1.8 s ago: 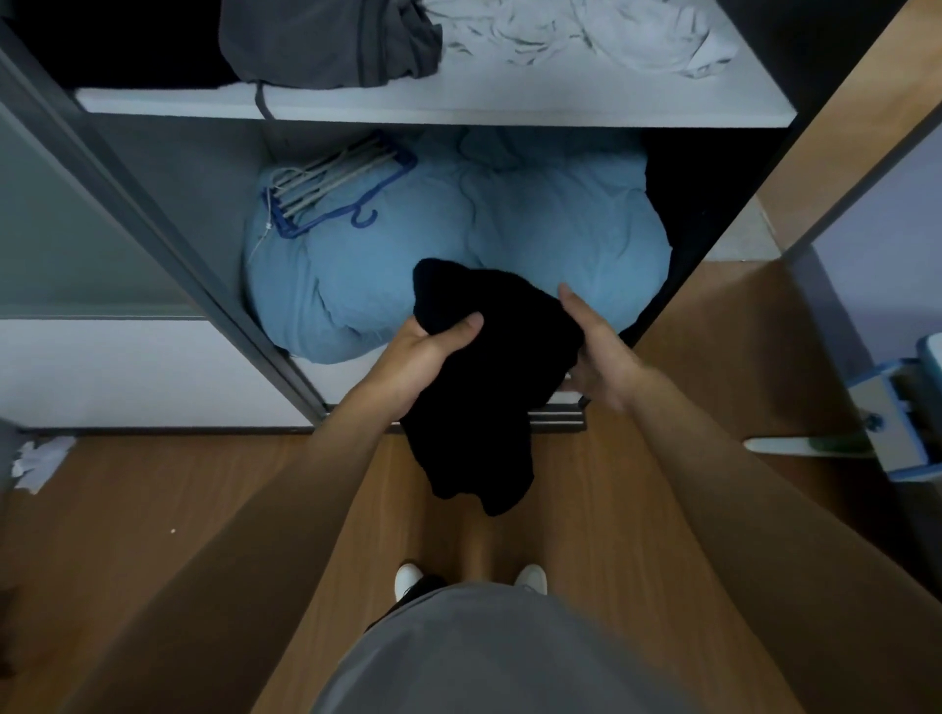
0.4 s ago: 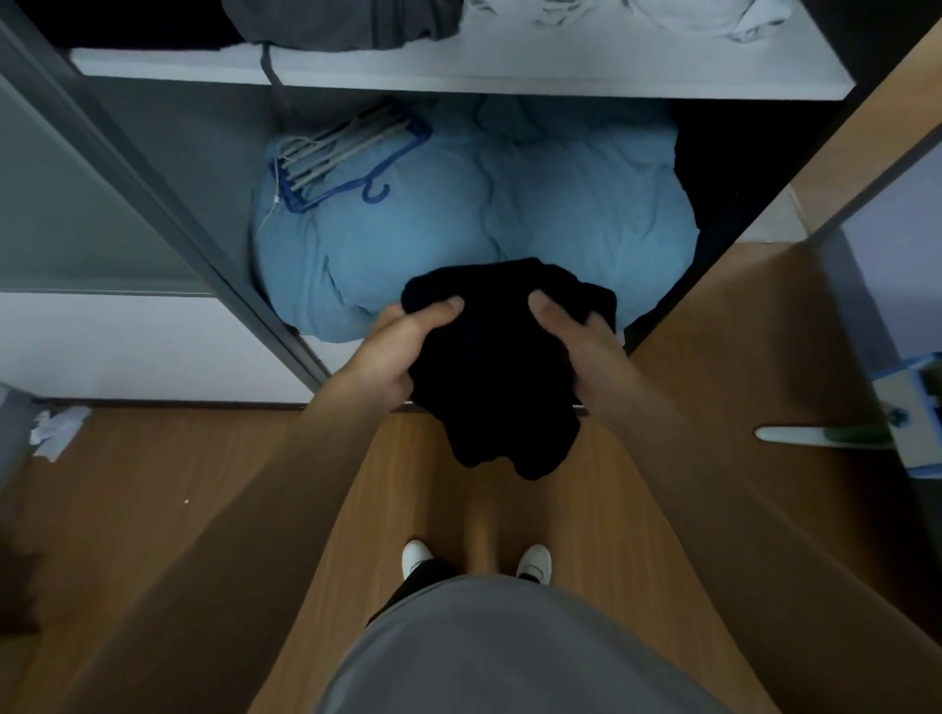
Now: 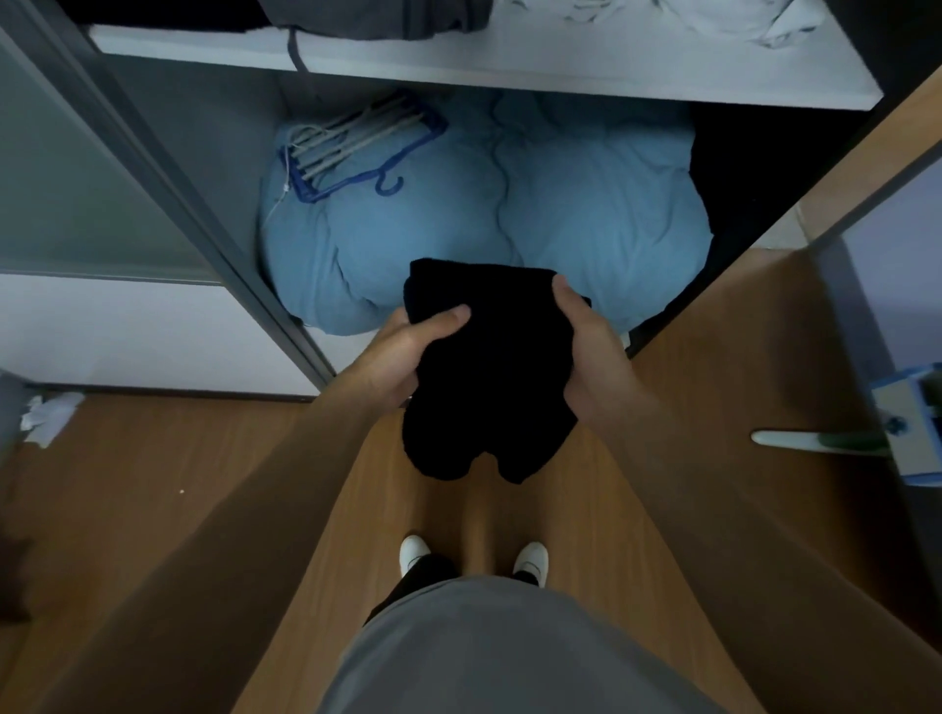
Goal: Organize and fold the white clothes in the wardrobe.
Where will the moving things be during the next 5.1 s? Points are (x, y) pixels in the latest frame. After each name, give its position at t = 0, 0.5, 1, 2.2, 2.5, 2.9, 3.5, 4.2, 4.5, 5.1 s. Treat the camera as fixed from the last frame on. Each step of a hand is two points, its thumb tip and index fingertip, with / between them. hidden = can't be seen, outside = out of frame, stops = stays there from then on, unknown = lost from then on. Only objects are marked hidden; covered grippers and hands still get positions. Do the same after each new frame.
black garment: (486, 361) (451, 352) (416, 357) (411, 372) (484, 378) (527, 328) (541, 188) outside outside outside
left hand: (469, 312)/(474, 301) (409, 310)/(414, 308) (369, 332)/(360, 255) (377, 376)/(397, 348) (441, 390)/(456, 358) (496, 271)/(484, 276) (450, 184)/(440, 72) outside outside outside
right hand: (548, 277)/(519, 288) (530, 297)/(537, 289) (476, 297)/(457, 279) (444, 331)/(424, 331) (520, 306)/(493, 306) (635, 270)/(572, 282) (594, 107)/(579, 100) outside outside outside

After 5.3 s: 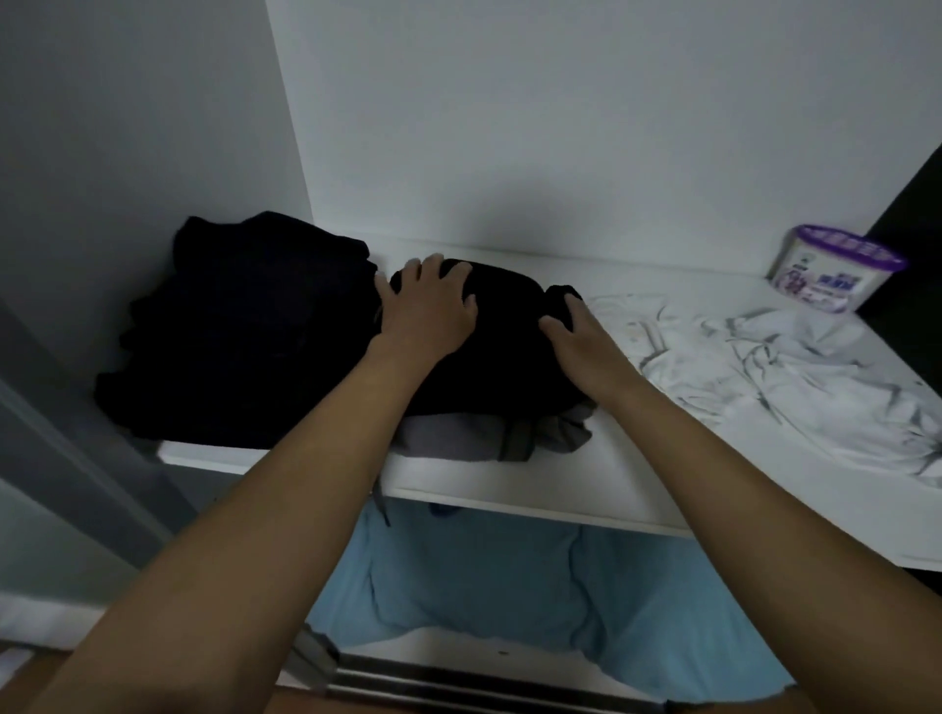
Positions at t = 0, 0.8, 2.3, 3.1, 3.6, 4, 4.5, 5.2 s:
black garment: (497, 342) (475, 331) stops
white T-shirt with black lettering: (773, 383) (786, 378) outside outside outside outside outside outside
left hand: (465, 296)/(463, 264) (745, 384)/(711, 411) outside outside outside outside outside outside
right hand: (543, 319)/(556, 297) (834, 392)/(835, 410) outside outside outside outside outside outside

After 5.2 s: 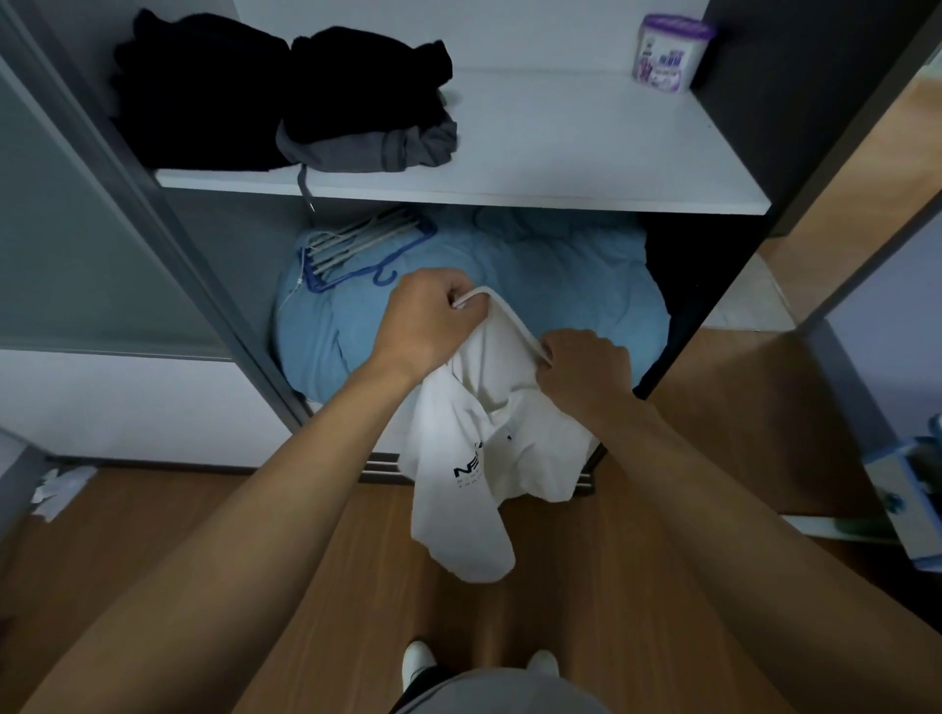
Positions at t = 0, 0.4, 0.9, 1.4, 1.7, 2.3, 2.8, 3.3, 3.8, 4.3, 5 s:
white T-shirt with black lettering: (478, 427) (488, 438) (494, 433) (502, 456) (504, 464) (526, 450) (511, 456) (524, 469) (511, 467) (517, 467) (529, 454)
left hand: (476, 299)/(468, 318) (403, 357)/(417, 354) (391, 365)/(409, 359) (400, 388)/(404, 401) (392, 381)/(404, 387) (454, 406)/(440, 412) (501, 359)/(466, 399) (524, 423)/(533, 414) (519, 407)/(519, 418) (495, 415)/(491, 414) (442, 429)/(455, 433)
right hand: (551, 356)/(554, 367) (599, 347)/(589, 360) (603, 374)/(607, 396) (606, 371)/(609, 400) (587, 374)/(604, 403) (625, 368)/(642, 405) (550, 382)/(552, 419) (530, 377)/(517, 405) (532, 398)/(535, 367) (540, 373)/(555, 385) (540, 385)/(561, 386)

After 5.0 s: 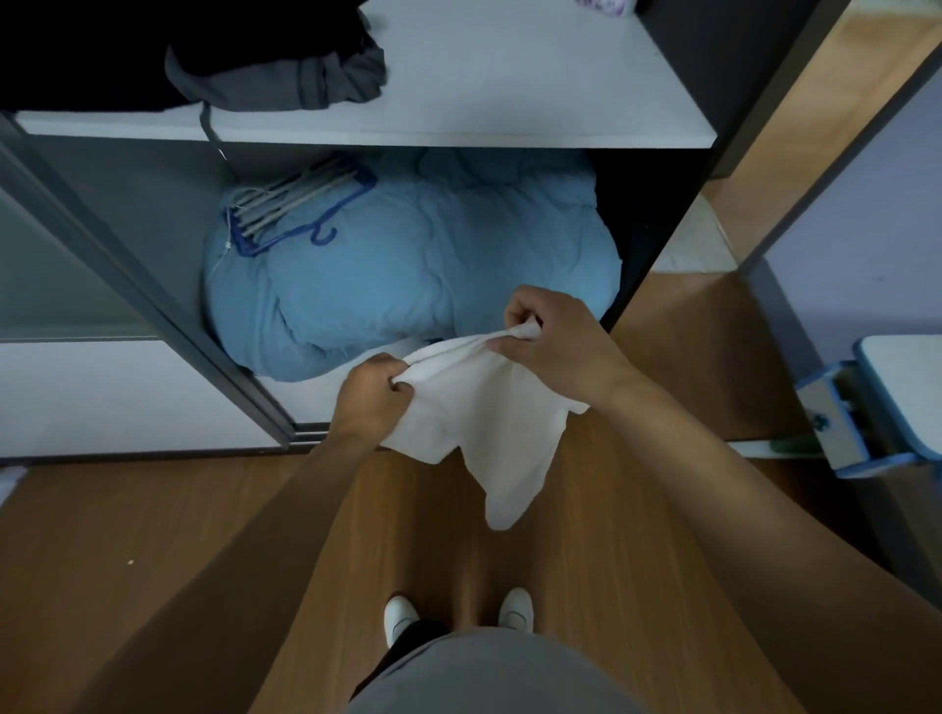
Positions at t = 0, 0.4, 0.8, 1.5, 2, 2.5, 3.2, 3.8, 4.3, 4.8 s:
white T-shirt with black lettering: (486, 409) (466, 417) (471, 437) (500, 421) (508, 422) (483, 428) (475, 412) (494, 424) (454, 420) (463, 401)
left hand: (395, 392)/(409, 395) (380, 354)/(406, 343) (387, 345)/(405, 346) (446, 343)/(469, 345) (487, 401)/(486, 376) (445, 343)/(444, 350) (450, 353)/(449, 353) (455, 378)/(460, 350) (433, 353)/(446, 362) (394, 321)/(396, 353)
right hand: (491, 338)/(513, 336) (540, 355)/(499, 352) (463, 396)/(494, 399) (468, 350)/(491, 359) (476, 302)/(492, 323) (540, 356)/(506, 380) (516, 365)/(510, 361) (506, 370)/(514, 372) (509, 394)/(517, 395) (514, 355)/(508, 370)

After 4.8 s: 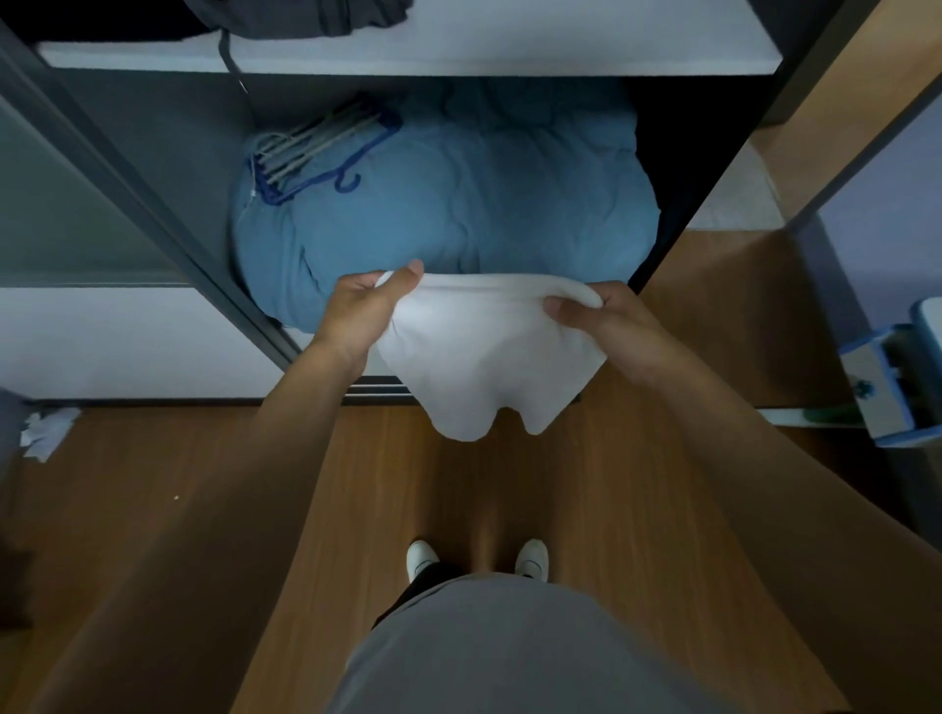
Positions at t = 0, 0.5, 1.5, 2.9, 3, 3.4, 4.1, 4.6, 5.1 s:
white T-shirt with black lettering: (489, 346) (518, 393) (485, 384) (374, 195) (367, 144) outside outside outside outside
folded gray drawstring shorts: (302, 15) (302, 15) (302, 15) (302, 15) (302, 15) (302, 15) (302, 15) (302, 15) (331, 13)
pile of folded black clothes: (103, 18) (103, 18) (103, 18) (103, 18) (103, 18) (103, 18) (103, 18) outside outside
left hand: (419, 262)/(420, 297) (466, 339)/(468, 325) (424, 369)/(429, 347) (165, 130)/(181, 148) (134, 78)/(171, 88) outside outside outside outside
right hand: (543, 298)/(536, 315) (532, 286)/(530, 303) (515, 318)/(525, 318) (395, 125)/(390, 130) (407, 69)/(384, 56) outside outside outside outside

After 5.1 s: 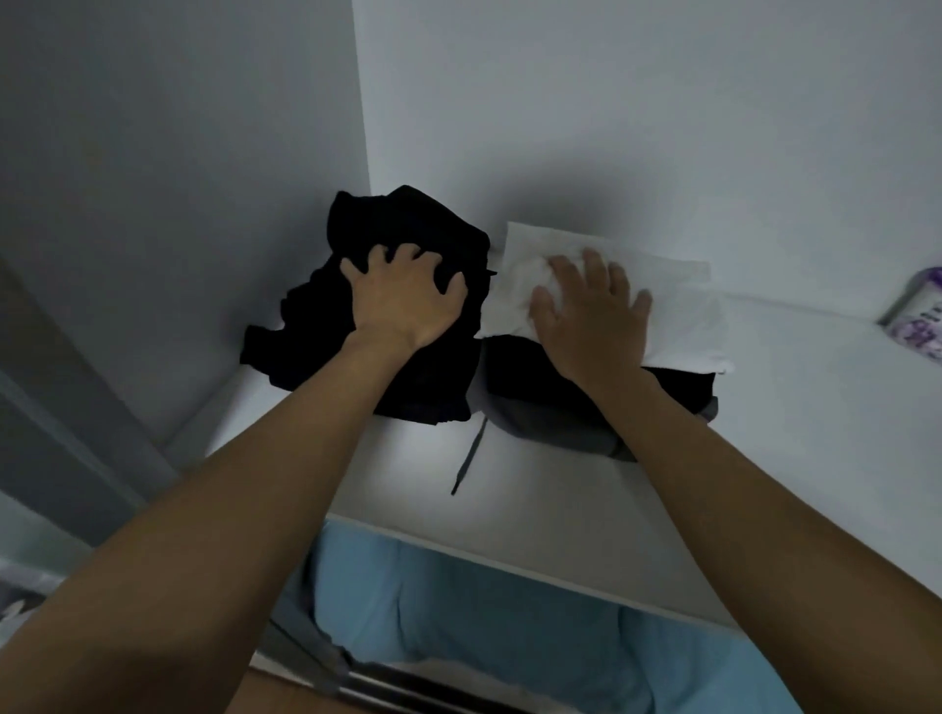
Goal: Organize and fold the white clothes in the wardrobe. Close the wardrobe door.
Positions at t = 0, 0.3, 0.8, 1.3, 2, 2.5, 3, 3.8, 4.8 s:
black garment: (545, 378) (563, 325) (561, 316) (611, 288) (611, 288) (611, 288) (611, 288) hidden hidden
white T-shirt with black lettering: (606, 302) (595, 265) (581, 252) (611, 220) (611, 220) (611, 220) (611, 220) hidden hidden
folded gray drawstring shorts: (552, 424) (561, 364) (563, 354) (629, 331) (629, 331) (629, 331) (629, 331) hidden hidden
pile of folded black clothes: (380, 302) (419, 265) (425, 262) (425, 263) (425, 263) (425, 263) hidden hidden hidden
sliding wardrobe door with frosted glass: (52, 493) (52, 493) (52, 493) (52, 493) outside (114, 413) (370, 512) (804, 688) outside
left hand: (456, 278)/(433, 263) (478, 244)/(460, 233) (473, 259)/(454, 230) (322, 452)/(332, 405) (155, 552)/(133, 524) (323, 535)/(291, 560) (686, 647)/(630, 634) outside outside
right hand: (542, 294)/(558, 262) (553, 251)/(566, 227) (555, 242)/(561, 226) (376, 290)/(349, 279) (65, 333)/(16, 376) (285, 387)/(238, 423) (761, 584)/(766, 532) outside outside

